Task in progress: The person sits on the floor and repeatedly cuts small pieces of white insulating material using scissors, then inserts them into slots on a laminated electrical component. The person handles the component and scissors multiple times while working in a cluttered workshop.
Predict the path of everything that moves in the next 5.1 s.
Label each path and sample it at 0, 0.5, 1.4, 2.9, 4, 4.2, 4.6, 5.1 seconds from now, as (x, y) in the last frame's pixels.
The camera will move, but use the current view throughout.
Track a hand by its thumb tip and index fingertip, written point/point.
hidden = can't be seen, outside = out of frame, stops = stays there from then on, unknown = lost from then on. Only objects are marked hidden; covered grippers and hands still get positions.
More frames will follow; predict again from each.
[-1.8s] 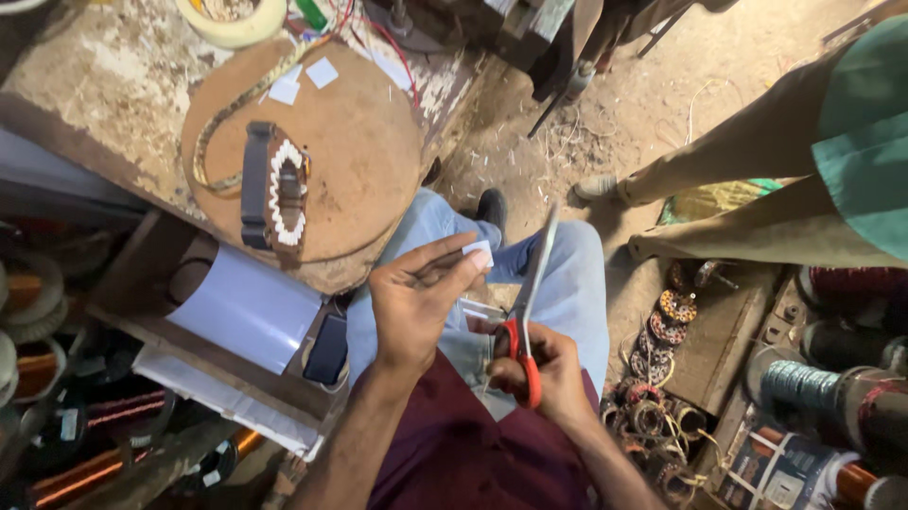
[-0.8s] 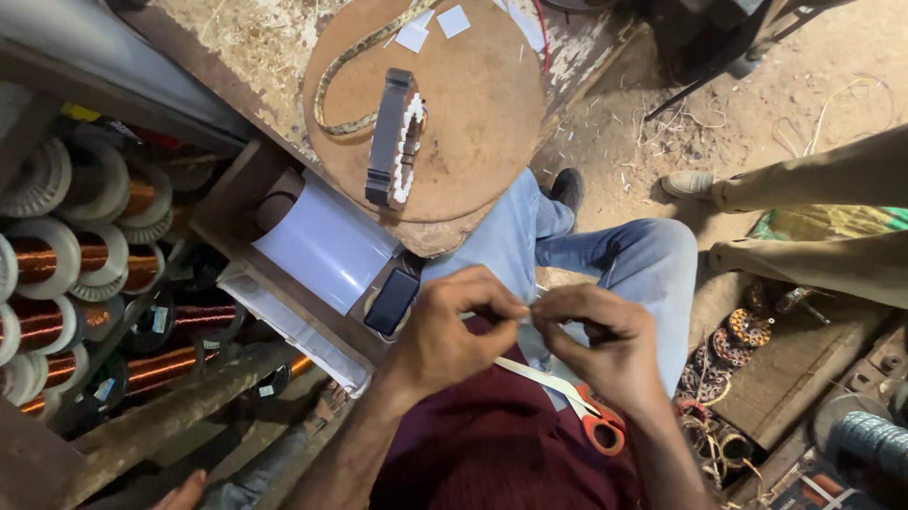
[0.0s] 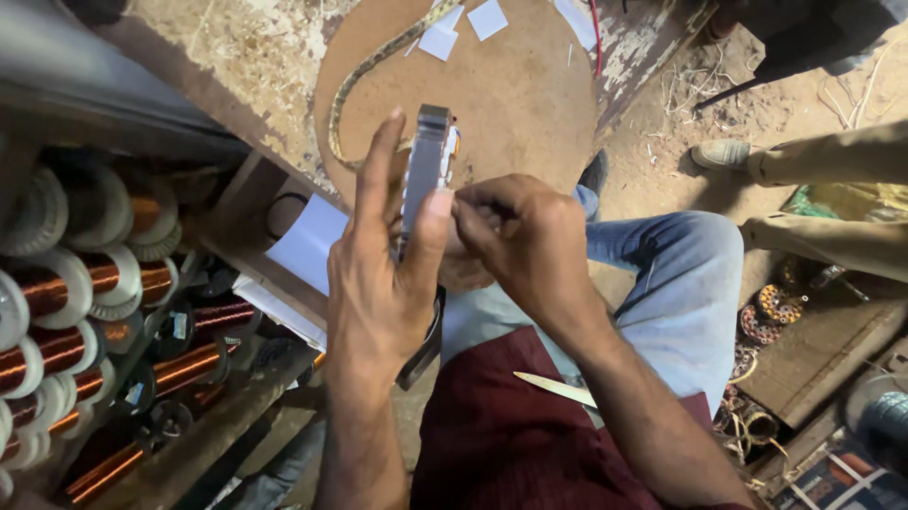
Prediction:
red-handled scissors: (567, 391) (567, 391) (567, 391) (673, 410) (657, 478) stops
small white insulation piece: (438, 41) (438, 41) (532, 157) (686, 347) (654, 346) (627, 356) (507, 331) hidden
left hand: (440, 199)/(384, 114) (428, 198)/(404, 122) (454, 275)/(343, 222) (695, 372)/(691, 331) (643, 367)/(648, 347) (613, 375)/(617, 361) (496, 349)/(497, 342) (441, 217)/(387, 147)
right hand: (461, 209)/(467, 196) (481, 208)/(507, 176) (521, 171)/(548, 142) (624, 483)/(631, 407) (671, 352)/(670, 333) (648, 373)/(643, 356) (531, 369)/(523, 338) (462, 196)/(472, 183)

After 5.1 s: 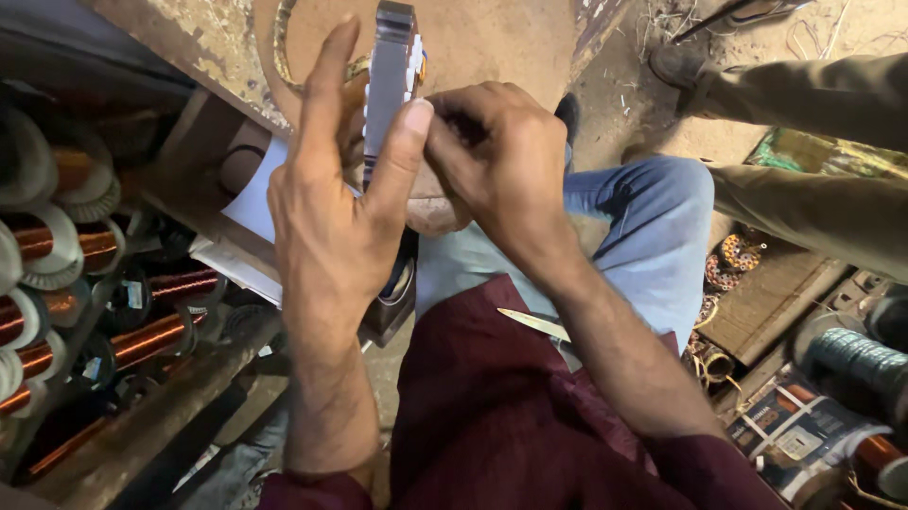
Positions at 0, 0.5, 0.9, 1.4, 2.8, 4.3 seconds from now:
red-handled scissors: (545, 327) (545, 327) (545, 327) (545, 327) (545, 327) (664, 324)
laminated stator with lead cable: (392, 88) (391, 82) (390, 82) (390, 93) (403, 109) (403, 109)
small white insulation piece: hidden hidden hidden hidden (588, 231) (678, 236)
left hand: (404, 128)/(340, 52) (411, 120)/(357, 35) (412, 123)/(358, 27) (400, 127)/(350, 41) (600, 229)/(601, 199) (700, 262)/(698, 224)
right hand: (428, 118)/(440, 103) (436, 134)/(428, 116) (467, 120)/(506, 71) outside (647, 317)/(645, 306) (607, 376)/(614, 313)

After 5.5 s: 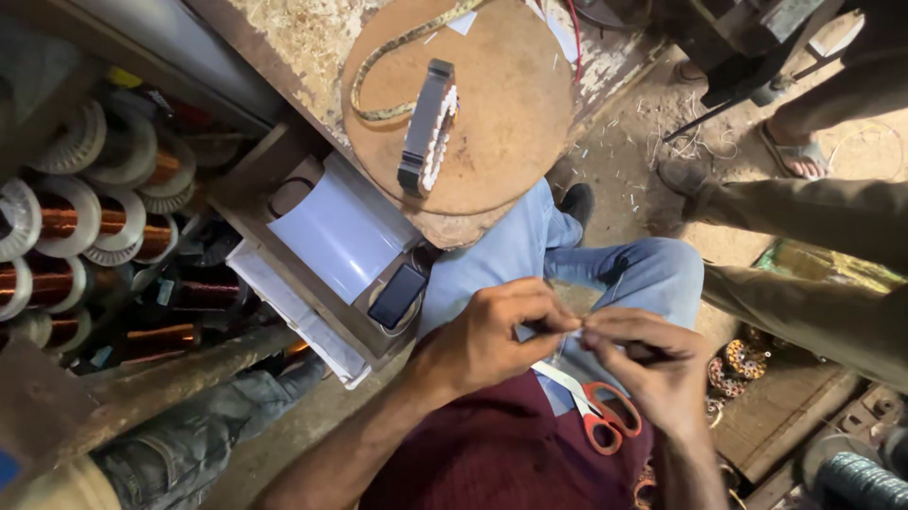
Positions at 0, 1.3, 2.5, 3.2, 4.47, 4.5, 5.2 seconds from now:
red-handled scissors: (580, 395) (580, 395) (580, 395) (580, 395) (677, 357) (666, 357) (600, 349)
small white insulation piece: (463, 23) (463, 23) (456, 32) hidden (594, 255) (597, 258) (594, 263)
left hand: (559, 333)/(565, 321) (415, 126)/(412, 65) (418, 128)/(410, 73) (438, 211)/(405, 179) (589, 264)/(590, 241) (594, 267)/(593, 242) (597, 269)/(599, 242)
right hand: (593, 342)/(590, 323) (455, 143)/(465, 122) (472, 70)/(466, 36) (550, 250)/(544, 236) (619, 396)/(636, 368) (609, 401)/(629, 367) (559, 390)/(578, 375)

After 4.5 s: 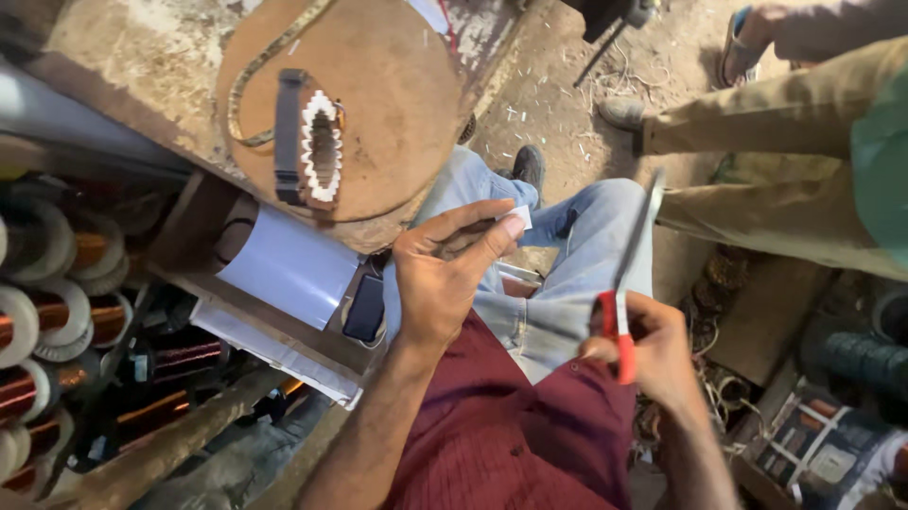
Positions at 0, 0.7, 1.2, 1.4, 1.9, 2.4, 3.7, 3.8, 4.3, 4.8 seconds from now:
red-handled scissors: (620, 295) (557, 304) (562, 375) (556, 363) (539, 355) stops
laminated stator with lead cable: (308, 144) (308, 144) (308, 144) (308, 144) (308, 144) (308, 144) (283, 65) (282, 64) (290, 75) outside
small white insulation piece: (519, 218) (521, 222) (552, 283) (559, 295) (535, 287) (434, 289) hidden hidden hidden hidden
left hand: (510, 228)/(505, 204) (514, 229)/(511, 202) (538, 286)/(543, 269) (547, 299)/(552, 280) (528, 292)/(529, 278) (441, 296)/(442, 287) (262, 106)/(246, 38) (262, 109)/(247, 38) (282, 104)/(249, 53) outside
right hand: (577, 351)/(589, 314) (523, 355)/(540, 335) (602, 407)/(598, 382) (595, 393)/(588, 374) (558, 291)/(555, 271) (472, 308)/(459, 285) (350, 111)/(355, 80) (356, 112)/(380, 73) (384, 144)/(396, 99) (528, 262)/(540, 233)

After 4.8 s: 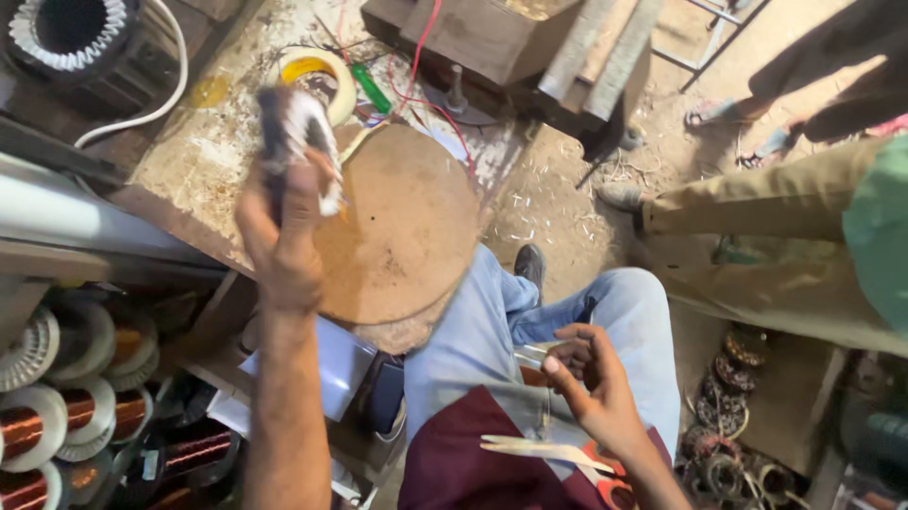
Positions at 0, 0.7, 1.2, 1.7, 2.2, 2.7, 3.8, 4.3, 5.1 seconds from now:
red-handled scissors: (570, 455) (570, 455) (570, 455) (570, 455) (570, 455) (570, 455) (570, 455) (579, 466) (524, 379)
laminated stator with lead cable: (299, 149) (525, 157) (535, 114) (553, 117) (560, 113) (570, 117) (612, 62) hidden hidden
left hand: (305, 169)/(317, 158) (505, 146)/(525, 164) (531, 110)/(516, 124) (571, 119)/(552, 143) (583, 120)/(555, 143) (602, 105)/(565, 127) (632, 115)/(573, 65) (528, 349)/(491, 308) (336, 376)/(312, 360)
right hand: (547, 364)/(557, 333) (589, 360)/(590, 338) (613, 194)/(636, 150) (702, 64)/(637, 113) (662, 31)/(635, 46) (622, 55)/(593, 70) (573, 166)/(571, 163) outside/(617, 468) (553, 453)/(542, 400)

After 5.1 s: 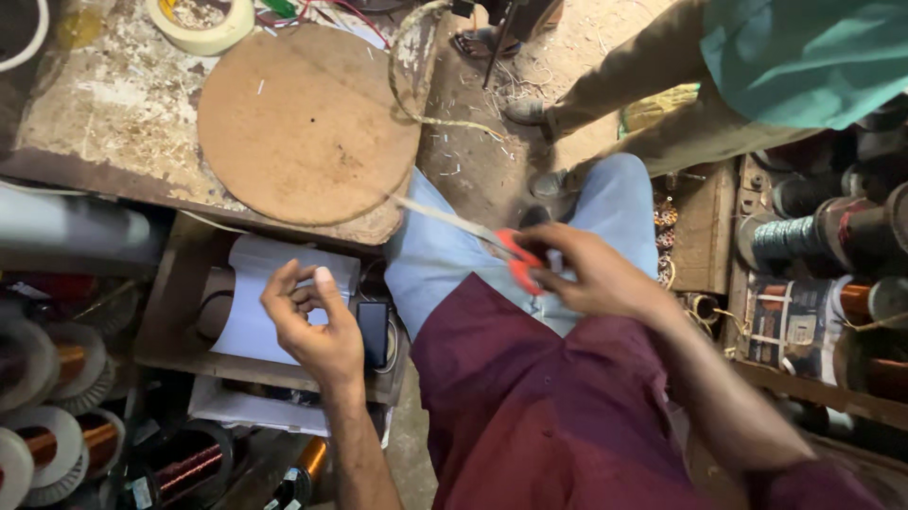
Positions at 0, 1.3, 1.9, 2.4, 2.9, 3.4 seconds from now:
red-handled scissors: (494, 239) (411, 41) hidden hidden hidden hidden
metal-framed stool with brown seat: (500, 245) (500, 245) (500, 245) (500, 245) (514, 376) (535, 382)
left hand: (324, 273)/(295, 264) (519, 87)/(543, 87) (723, 169)/(709, 152) unknown
right hand: (537, 275)/(516, 236) (536, 31)/(531, 30) (854, 228)/(831, 240) (726, 402)/(696, 414) (686, 316)/(661, 335) (711, 318)/(686, 333)

